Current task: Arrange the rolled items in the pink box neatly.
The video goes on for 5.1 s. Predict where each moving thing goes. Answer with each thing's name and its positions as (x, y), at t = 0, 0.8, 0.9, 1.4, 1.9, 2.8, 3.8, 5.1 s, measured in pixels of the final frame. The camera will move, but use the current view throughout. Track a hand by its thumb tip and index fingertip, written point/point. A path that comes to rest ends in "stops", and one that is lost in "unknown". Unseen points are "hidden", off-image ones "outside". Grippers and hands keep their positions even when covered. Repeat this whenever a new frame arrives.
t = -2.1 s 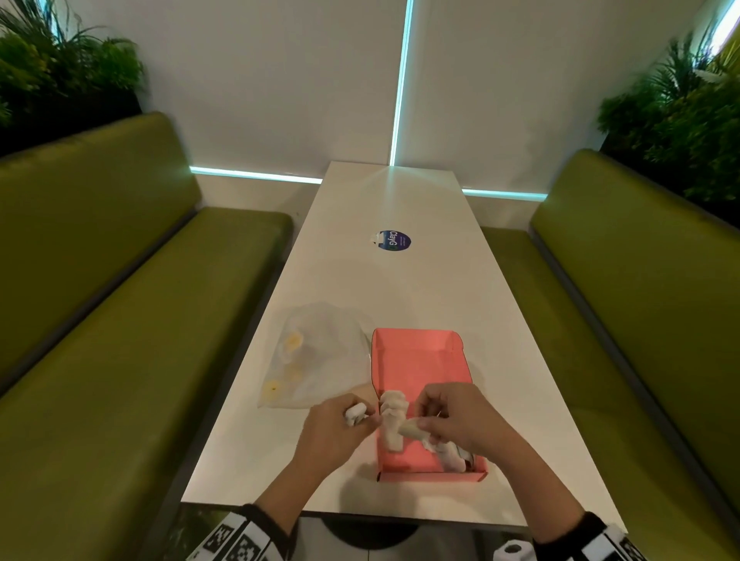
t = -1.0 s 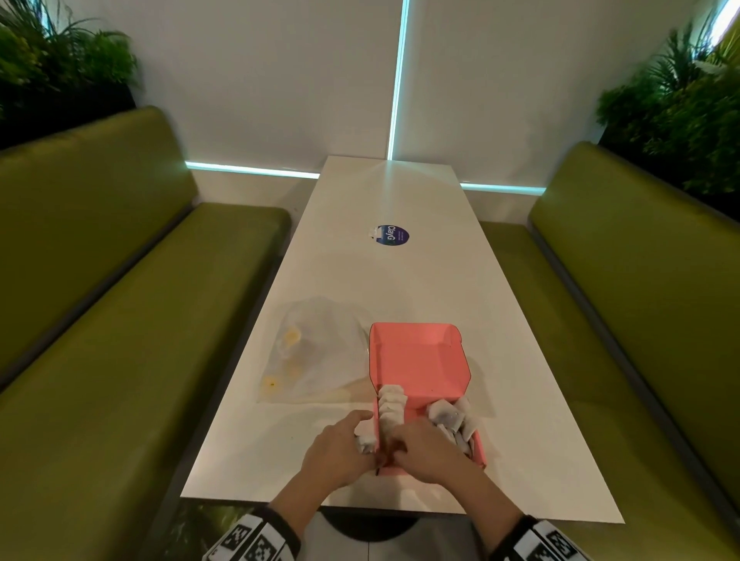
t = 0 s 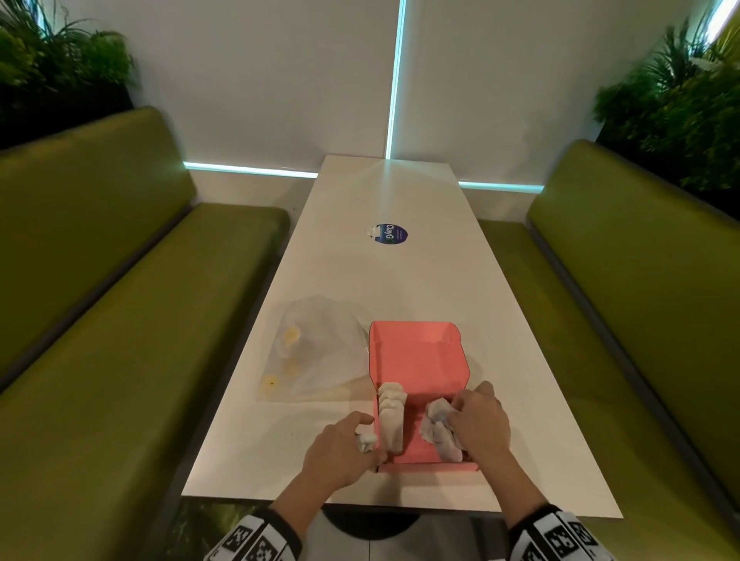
crumpled white paper wad: (367, 440) (384, 403) (389, 411) (370, 402) (387, 410) (365, 437) (367, 440) (393, 405)
rolled white pouch: (441, 411) (412, 420) (414, 431) (428, 390) (417, 402) (393, 444) stops
left hand: (389, 450)/(373, 413) (404, 400)/(402, 410) (408, 408)/(404, 417) (390, 396)/(392, 391) (411, 410)/(404, 420) (389, 450)/(369, 430) (389, 448)/(371, 429) (416, 406)/(415, 411)
right hand: (452, 409)/(454, 406) (414, 410)/(416, 390) (412, 415)/(414, 409) (431, 389)/(440, 392) (423, 407)/(424, 396) (388, 438)/(396, 440) (390, 442)/(396, 461) (429, 397)/(434, 386)

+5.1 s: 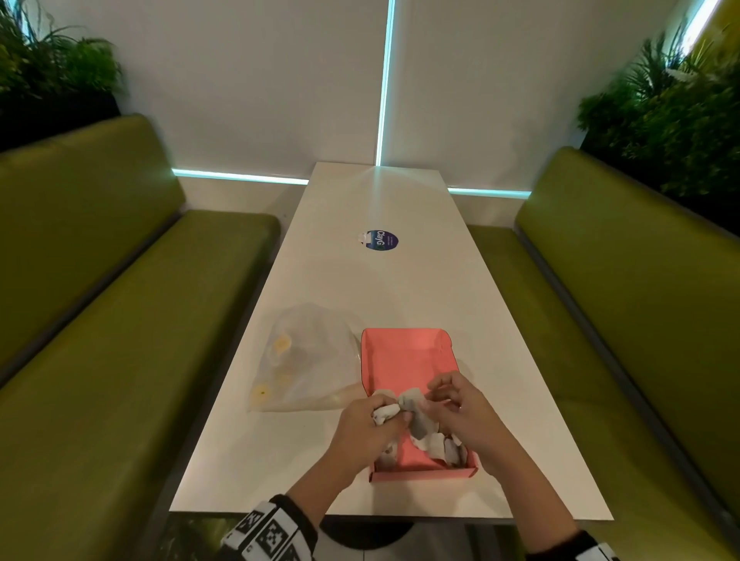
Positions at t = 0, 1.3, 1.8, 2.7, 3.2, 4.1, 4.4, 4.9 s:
crumpled white paper wad: (385, 413) (354, 391) (390, 411) (377, 403) (378, 403) (379, 403) (376, 399) (371, 394)
rolled white pouch: (415, 409) (453, 407) (415, 417) (404, 413) (404, 410) (404, 407) (406, 399) (402, 394)
left hand: (408, 414)/(406, 419) (372, 385)/(375, 383) (408, 414)/(401, 423) (404, 398)/(396, 411) (404, 396)/(397, 412) (408, 398)/(406, 404) (401, 389)/(399, 402) (394, 382)/(392, 400)
right hand: (421, 405)/(425, 393) (466, 399)/(471, 409) (428, 386)/(423, 357) (437, 425)/(418, 420) (421, 419)/(436, 421) (404, 401)/(410, 396) (424, 386)/(442, 328) (424, 416)/(408, 394)

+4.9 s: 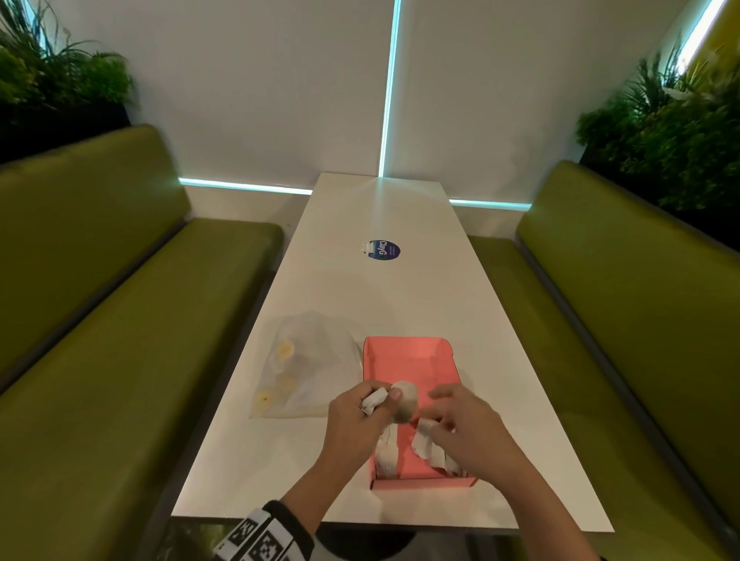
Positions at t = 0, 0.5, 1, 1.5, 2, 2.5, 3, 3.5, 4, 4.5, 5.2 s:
crumpled white paper wad: (373, 400) (378, 406) (378, 409) (377, 409) (371, 395) (383, 409) (386, 414) (380, 427) (380, 424) (371, 424) (371, 437)
rolled white pouch: (404, 400) (409, 408) (411, 417) (405, 423) (402, 400) (413, 430) (412, 439) (407, 423) (406, 413) (413, 443) (399, 460)
left hand: (396, 389)/(393, 406) (407, 398)/(409, 403) (406, 405)/(405, 411) (400, 405)/(405, 387) (392, 382)/(395, 394) (406, 407)/(411, 417) (405, 414)/(399, 427) (411, 432)/(399, 443) (406, 427)/(386, 444) (388, 426)/(379, 429) (382, 450)/(364, 418)
right hand: (425, 423)/(409, 401) (407, 398)/(406, 393) (411, 427)/(399, 393) (435, 387)/(431, 398) (412, 427)/(411, 440) (421, 421)/(410, 435) (412, 417)/(410, 415) (404, 411)/(404, 403) (402, 434)/(396, 419) (406, 463)/(415, 452) (400, 468)/(398, 465)

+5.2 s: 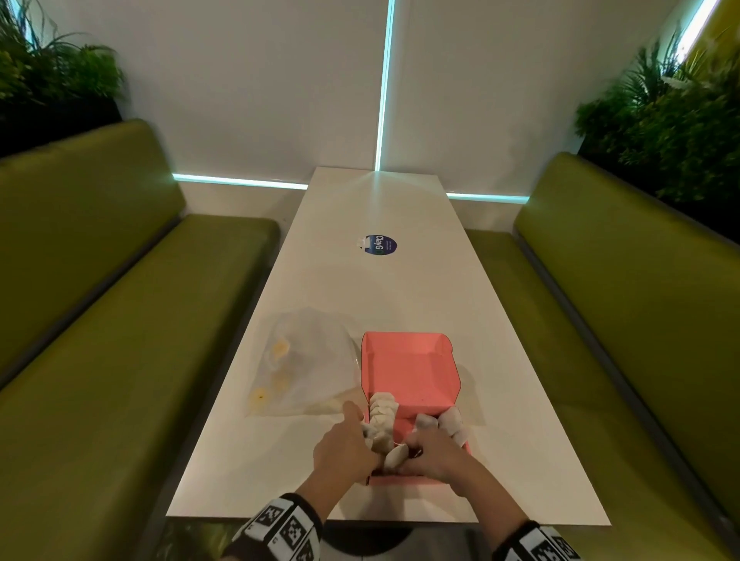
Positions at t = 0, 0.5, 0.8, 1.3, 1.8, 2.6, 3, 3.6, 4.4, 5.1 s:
crumpled white paper wad: (368, 434) (362, 432) (350, 423) (358, 441) (347, 425) (381, 412) (376, 408) (368, 425) stops
rolled white pouch: hidden hidden (426, 421) (421, 428) (416, 436) (414, 427) (417, 409) (426, 425) (405, 465) (396, 459)
left hand: (378, 447)/(361, 415) (376, 424)/(357, 420) (369, 415)/(355, 426) (381, 447)/(361, 440) (372, 447)/(353, 432) (407, 414)/(409, 399) (400, 406)/(398, 407) (383, 455)/(373, 389) (370, 452)/(364, 382) (370, 452)/(358, 384)
right hand: (396, 465)/(395, 462) (390, 445)/(398, 429) (387, 433)/(402, 444) (397, 436)/(397, 439) (414, 433)/(419, 423) (418, 402)/(410, 401) (422, 388)/(425, 390) (431, 400)/(437, 411) (398, 481)/(404, 469) (387, 464)/(396, 472)

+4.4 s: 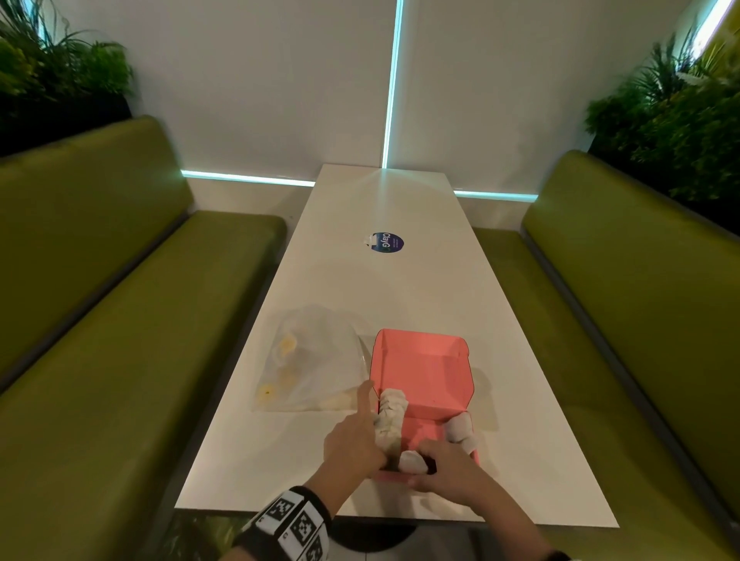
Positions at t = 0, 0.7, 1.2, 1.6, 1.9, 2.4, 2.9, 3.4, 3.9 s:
crumpled white paper wad: (377, 423) (375, 425) (374, 426) (370, 425) (366, 425) (361, 425) (363, 441) (363, 451) (362, 459)
rolled white pouch: (412, 463) (402, 457) (401, 460) (398, 462) (397, 462) (396, 448) (389, 447) (384, 472) (384, 472)
left hand: (377, 449)/(370, 380) (376, 449)/(365, 381) (384, 446)/(363, 380) (378, 445)/(362, 378) (383, 450)/(362, 378) (384, 425)/(367, 413) (393, 458)/(369, 422) (392, 466)/(365, 422) (388, 480)/(365, 427)
right hand: (405, 479)/(411, 467) (393, 461)/(402, 470) (392, 475)/(402, 483) (395, 474)/(400, 474) (398, 483)/(398, 488) (393, 445)/(397, 445) (387, 451)/(394, 453) (426, 423)/(424, 422) (468, 414)/(470, 419)

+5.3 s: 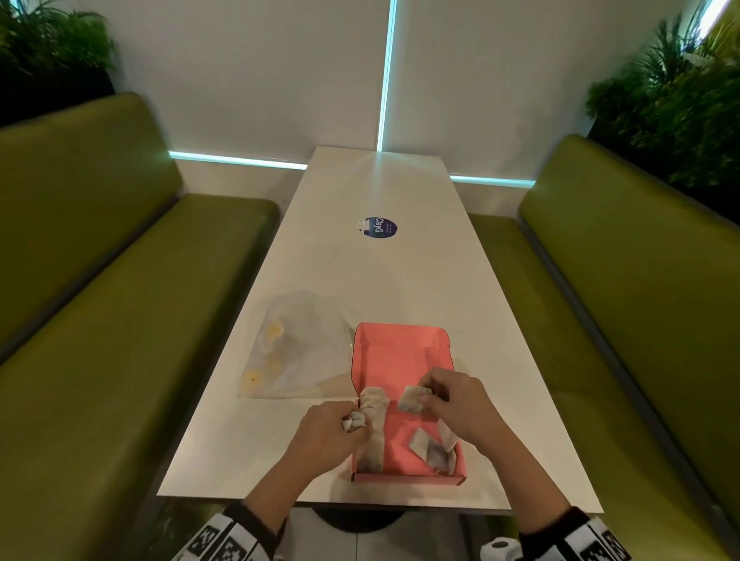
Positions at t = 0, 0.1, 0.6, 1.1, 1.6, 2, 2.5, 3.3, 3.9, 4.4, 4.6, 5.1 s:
crumpled white paper wad: (354, 421) (346, 427) (342, 438) (337, 434) (350, 423) (389, 419) (376, 404) (376, 406) (368, 387) (363, 387) (370, 404) (369, 408)
rolled white pouch: (413, 399) (411, 402) (398, 411) (396, 409) (396, 409) hidden hidden hidden hidden hidden hidden hidden
rolled white pouch: (422, 443) (422, 443) (422, 443) (422, 443) (422, 442) (415, 412) (403, 392) (410, 443) (401, 399) (397, 398) (400, 424) (395, 430)
rolled white pouch: (438, 457) (438, 457) (438, 457) (438, 457) (433, 454) (427, 451) (418, 459) stops
left hand: (365, 425)/(355, 434) (361, 433)/(353, 433) (361, 450)/(348, 436) (362, 436)/(343, 433) (368, 434)/(366, 422) (415, 428)/(403, 424) (400, 405)/(390, 406) (403, 413)/(404, 388) (391, 384)/(387, 394) (387, 384)/(381, 397) (393, 406)/(390, 417) (395, 408)/(386, 420)
right hand: (421, 394)/(420, 395) (420, 397)/(420, 397) (397, 403)/(399, 403) (429, 396)/(424, 392) (412, 434)/(420, 433) (410, 412)/(429, 407) (415, 407)/(418, 405) (417, 411)/(409, 412) (391, 446)/(385, 442) (393, 435)/(385, 451) (410, 400)/(396, 418) (394, 412)/(396, 409)

